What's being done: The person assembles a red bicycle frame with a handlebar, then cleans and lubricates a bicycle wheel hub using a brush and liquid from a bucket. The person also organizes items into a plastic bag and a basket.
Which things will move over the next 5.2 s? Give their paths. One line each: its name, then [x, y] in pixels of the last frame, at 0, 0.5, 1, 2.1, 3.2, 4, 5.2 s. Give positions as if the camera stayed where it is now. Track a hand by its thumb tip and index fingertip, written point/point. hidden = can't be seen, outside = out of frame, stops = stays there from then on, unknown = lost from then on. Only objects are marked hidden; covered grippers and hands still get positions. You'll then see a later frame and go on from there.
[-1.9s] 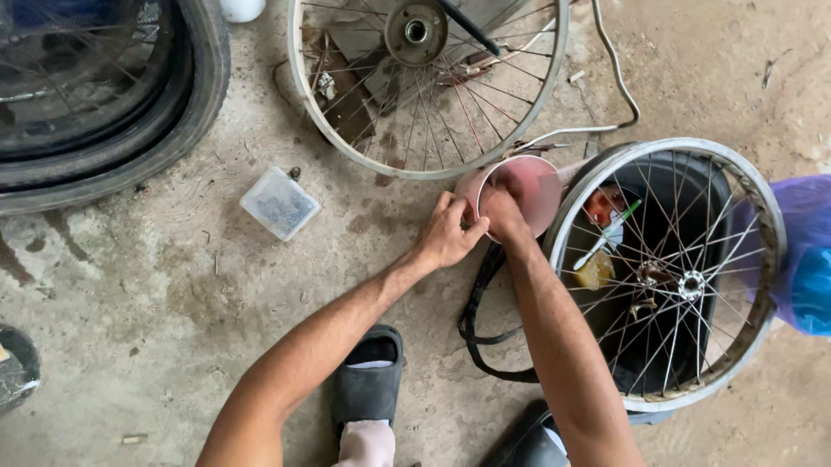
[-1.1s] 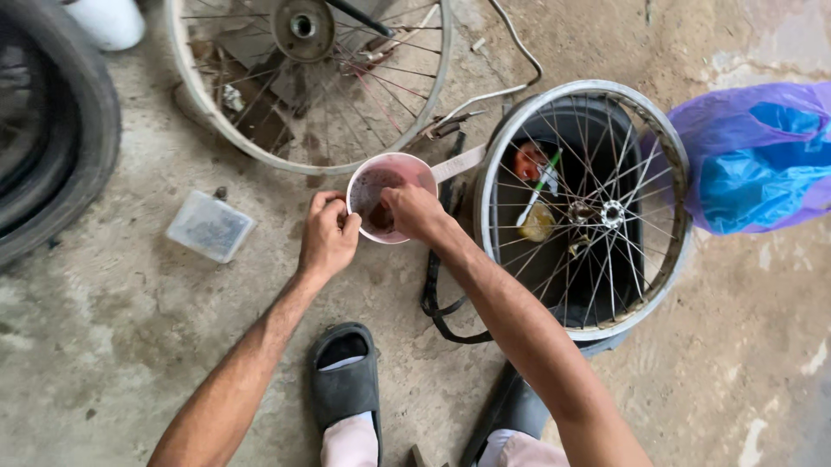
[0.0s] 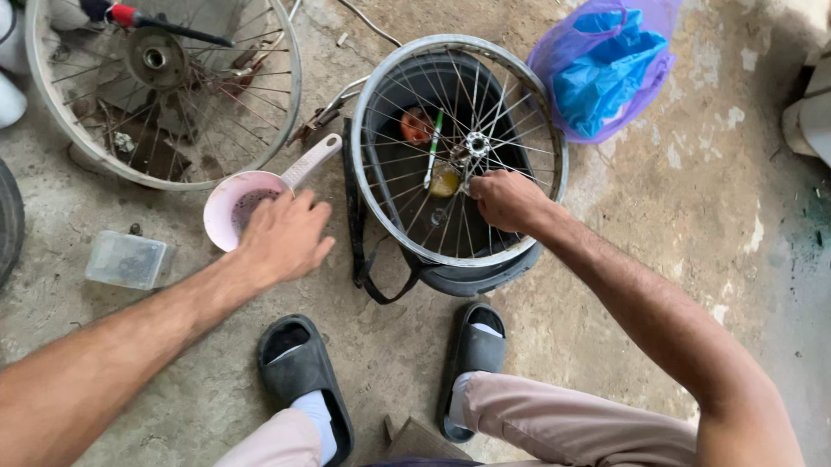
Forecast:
silver spoked bicycle wheel with small shiny hub: [460, 150] [463, 151] [460, 151] [449, 128] stops
small dark scouring pad: [469, 185] [469, 189] [460, 197] [430, 249] [460, 264] [263, 219] hidden
left hand: [328, 243]/[316, 216] [427, 230]/[423, 207] [433, 229]/[422, 212] [406, 197]/[396, 195] [405, 245]/[398, 215] [225, 240]/[189, 209] [224, 228]/[213, 216]
right hand: [485, 195]/[476, 196] [486, 223]/[458, 195] [468, 214]/[463, 194] [448, 266]/[433, 258] [474, 269]/[462, 266] [265, 221]/[258, 216] [272, 230]/[280, 233]

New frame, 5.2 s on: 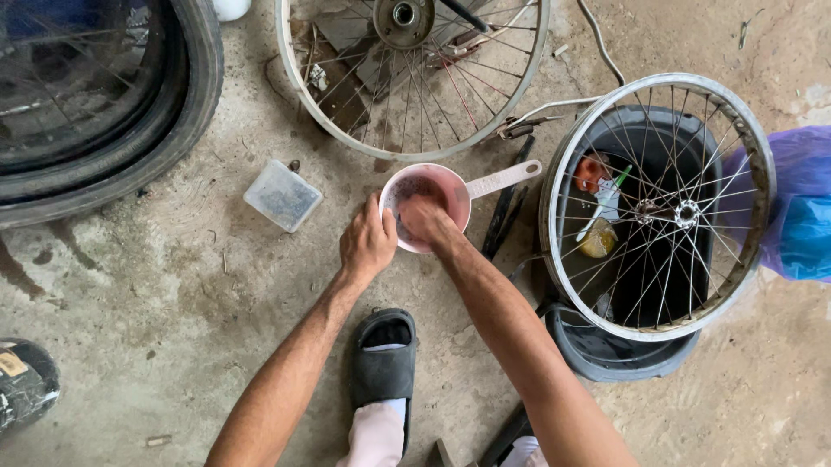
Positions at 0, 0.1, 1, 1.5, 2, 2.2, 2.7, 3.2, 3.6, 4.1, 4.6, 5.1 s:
small dark scouring pad: hidden hidden hidden [554, 222] [682, 235] [683, 238] hidden hidden hidden hidden hidden hidden
left hand: [388, 210]/[378, 191] [388, 211]/[378, 193] [396, 212]/[369, 183] [484, 251]/[481, 196] [605, 269]/[616, 232] [620, 287]/[616, 256] [620, 289]/[615, 279] [630, 288]/[629, 273] [630, 289]/[632, 278] [628, 286]/[626, 276] [630, 289]/[622, 279] [628, 289]/[615, 279]
right hand: [405, 215]/[409, 220] [405, 215]/[408, 219] [418, 212]/[409, 179] [556, 231]/[543, 211] [681, 250]/[680, 237] [686, 249]/[690, 239] [640, 280]/[641, 262] [627, 278]/[627, 262] [633, 276]/[624, 263] [635, 267]/[627, 256] [638, 266]/[625, 256] [642, 260]/[629, 248]

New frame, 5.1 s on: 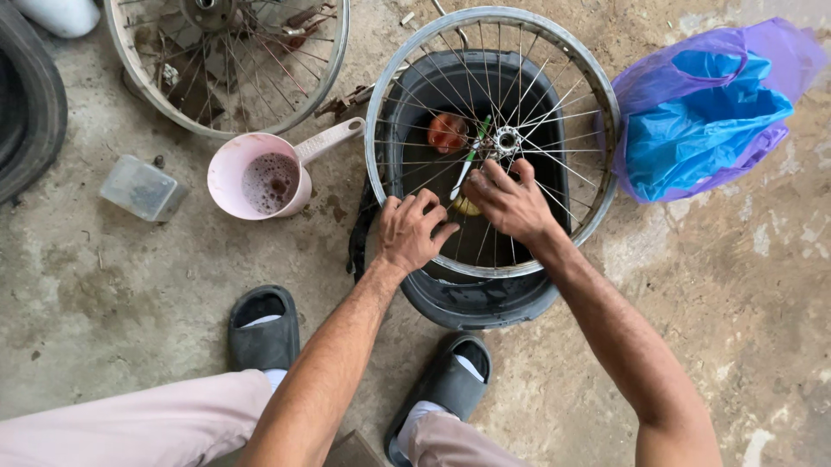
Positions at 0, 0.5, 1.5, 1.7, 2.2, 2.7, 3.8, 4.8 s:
small dark scouring pad: hidden hidden hidden hidden hidden [515, 201] [468, 204] hidden
left hand: [456, 228]/[442, 220] [454, 228]/[442, 218] [457, 229]/[440, 221] [456, 228]/[440, 220] [457, 229]/[441, 220] [457, 228]/[445, 209] [451, 216]/[444, 187] [451, 219]/[444, 190]
right hand: [485, 201]/[464, 189] [474, 219]/[451, 208] [486, 201]/[463, 190] [480, 215]/[458, 205] [491, 195]/[470, 190] [504, 193]/[507, 196] [471, 202]/[468, 192] [461, 209]/[464, 199]

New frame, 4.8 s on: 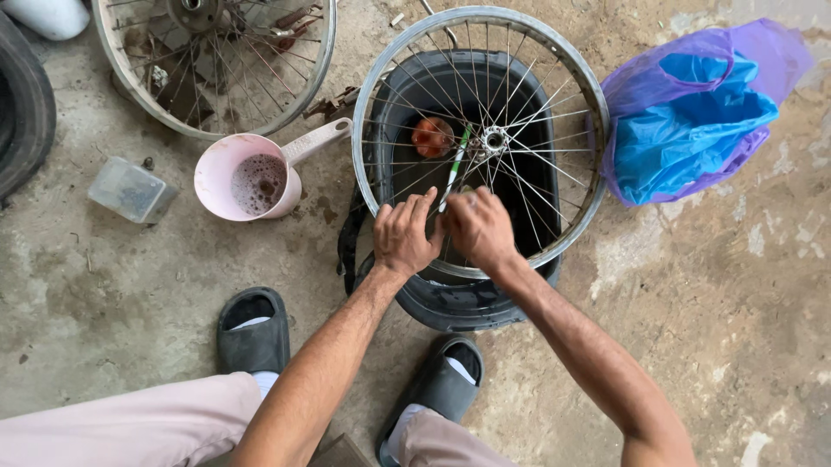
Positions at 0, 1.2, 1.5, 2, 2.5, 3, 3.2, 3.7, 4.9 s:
right hand: [449, 207]/[451, 197] [457, 198]/[453, 187] [454, 203]/[452, 191] [458, 196]/[456, 186] [463, 189]/[461, 179] [455, 207]/[453, 193] [467, 180]/[467, 168] [466, 183]/[464, 170] [444, 213]/[445, 202]

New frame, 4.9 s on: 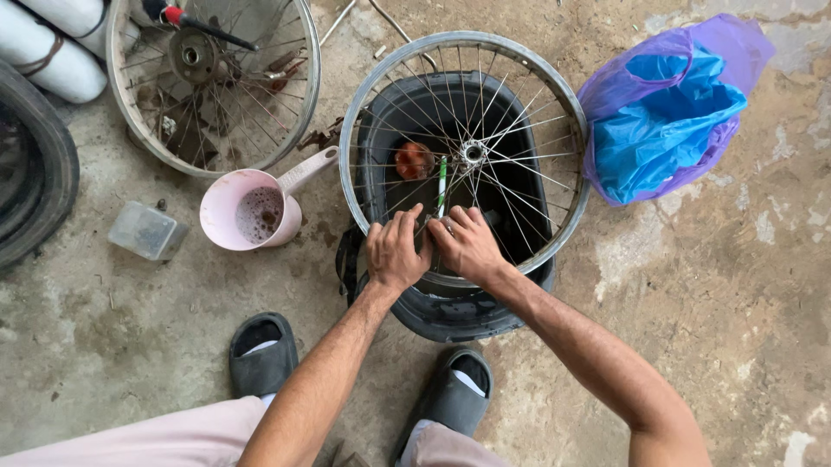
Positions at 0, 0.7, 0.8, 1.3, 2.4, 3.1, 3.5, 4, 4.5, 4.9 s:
left hand: [427, 231]/[417, 204] [427, 230]/[417, 205] [427, 228]/[417, 203] [427, 226]/[420, 205] [464, 258]/[436, 225] stops
right hand: [431, 230]/[431, 219] [447, 221]/[440, 202] [449, 216]/[447, 195] [456, 199]/[453, 192] [457, 200]/[452, 191] [455, 200]/[457, 195] [457, 205]/[459, 197] [456, 207]/[456, 201] [459, 196]/[460, 189] [461, 198]/[461, 194]

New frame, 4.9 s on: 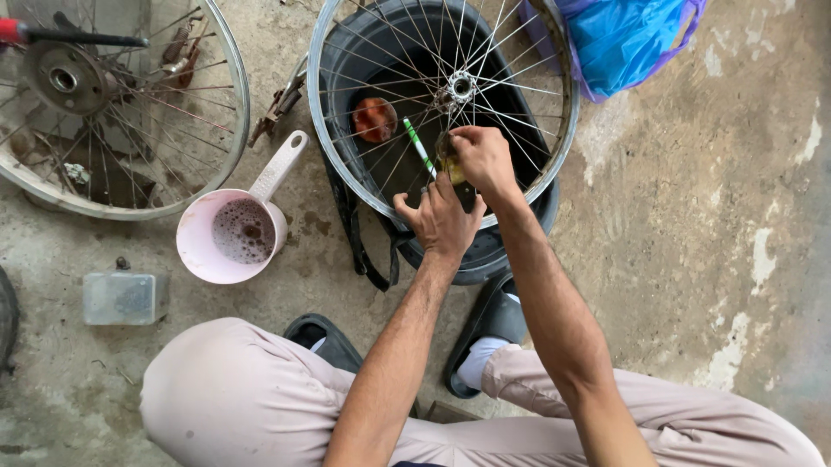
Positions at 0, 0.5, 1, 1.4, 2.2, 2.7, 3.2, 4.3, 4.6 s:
small dark scouring pad: [448, 143] [451, 151] [456, 138] [449, 142] [452, 128] [450, 131] [451, 123] [489, 165] [474, 160]
left hand: [480, 196]/[441, 174] [477, 197]/[440, 172] [479, 195]/[441, 171] [482, 195]/[440, 169] [482, 196]/[441, 170] [481, 199]/[440, 174] [479, 199]/[441, 173] [438, 183]/[425, 160] [440, 173]/[431, 169]
right hand: [457, 140]/[452, 134] [459, 145]/[452, 142] [461, 131]/[454, 130] [452, 140]/[455, 134] [454, 127]/[457, 125] [451, 131]/[455, 127] [451, 128]/[455, 124] [485, 162]/[490, 149] [469, 159]/[471, 148]

